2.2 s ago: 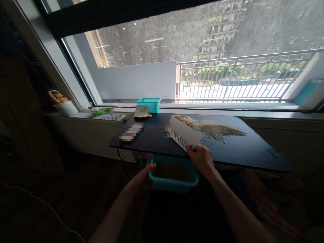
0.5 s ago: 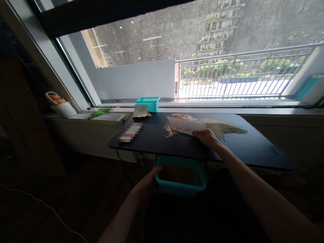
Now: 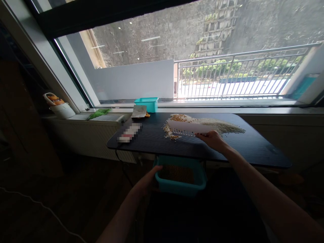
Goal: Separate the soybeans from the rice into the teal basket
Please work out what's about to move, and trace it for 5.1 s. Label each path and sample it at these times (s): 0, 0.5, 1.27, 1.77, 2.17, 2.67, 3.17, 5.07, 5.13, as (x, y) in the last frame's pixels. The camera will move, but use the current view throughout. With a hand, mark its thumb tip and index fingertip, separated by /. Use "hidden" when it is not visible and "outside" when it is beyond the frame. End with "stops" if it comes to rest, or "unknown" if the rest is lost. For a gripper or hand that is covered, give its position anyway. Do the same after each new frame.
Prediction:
teal plastic basket with soybeans: (180, 176) (179, 176) (179, 176) (179, 176) (175, 175) (167, 173) (168, 173) (181, 176) (180, 176)
white slotted plastic scraper: (186, 129) (188, 137) (188, 129) (188, 130) (187, 130) (183, 129) hidden (191, 126) (191, 127)
left hand: (161, 166)/(166, 168) (160, 165)/(164, 169) (160, 166)/(165, 169) (159, 166)/(164, 169) (155, 165)/(161, 171) (149, 163)/(155, 168) (150, 162)/(156, 167) (162, 166)/(166, 170) (162, 166)/(166, 170)
right hand: (196, 135)/(202, 142) (195, 145)/(196, 150) (195, 138)/(198, 144) unknown

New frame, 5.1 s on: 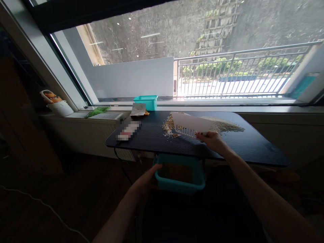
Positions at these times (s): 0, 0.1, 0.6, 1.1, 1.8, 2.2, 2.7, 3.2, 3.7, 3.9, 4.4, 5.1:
white slotted plastic scraper: (190, 125) (190, 125) (190, 126) (188, 125) (188, 129) (187, 131) (192, 133) (199, 140) (211, 124) (205, 123) (202, 137) (181, 133)
left hand: (161, 165)/(165, 168) (161, 165)/(165, 168) (160, 164)/(165, 168) (160, 164)/(164, 167) (156, 160)/(162, 166) (157, 160)/(163, 164) (156, 160)/(163, 164) (156, 160)/(163, 165) (162, 165)/(166, 168) stops
right hand: (196, 134)/(199, 140) (195, 134)/(198, 140) (195, 135)/(197, 139) (192, 134)/(195, 137) (195, 138)/(196, 141) (194, 140)/(195, 143) (201, 143)/(201, 146) (205, 150)/(203, 151) (215, 132)/(219, 139) (211, 132)/(214, 139) (209, 145)/(209, 148) (185, 144)/(186, 149)

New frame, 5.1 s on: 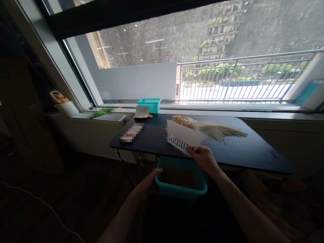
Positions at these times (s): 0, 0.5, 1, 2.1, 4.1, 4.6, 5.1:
teal plastic basket with soybeans: (181, 178) (181, 178) (183, 178) hidden (192, 184) (193, 185) (185, 179)
white slotted plastic scraper: (184, 136) (214, 130) (208, 128) (210, 135) (180, 115) (192, 124) (205, 134)
right hand: (187, 147)/(188, 153) (214, 140)/(216, 147) (209, 138)/(210, 144) (212, 140)/(210, 142) (190, 120)/(189, 124) unknown

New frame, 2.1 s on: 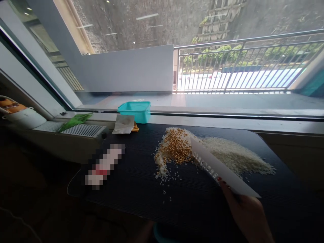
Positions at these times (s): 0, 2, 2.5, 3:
white slotted plastic scraper: (219, 169) (173, 143) (192, 157) (211, 172)
right hand: (222, 182)/(219, 179) (189, 157)/(187, 158) unknown

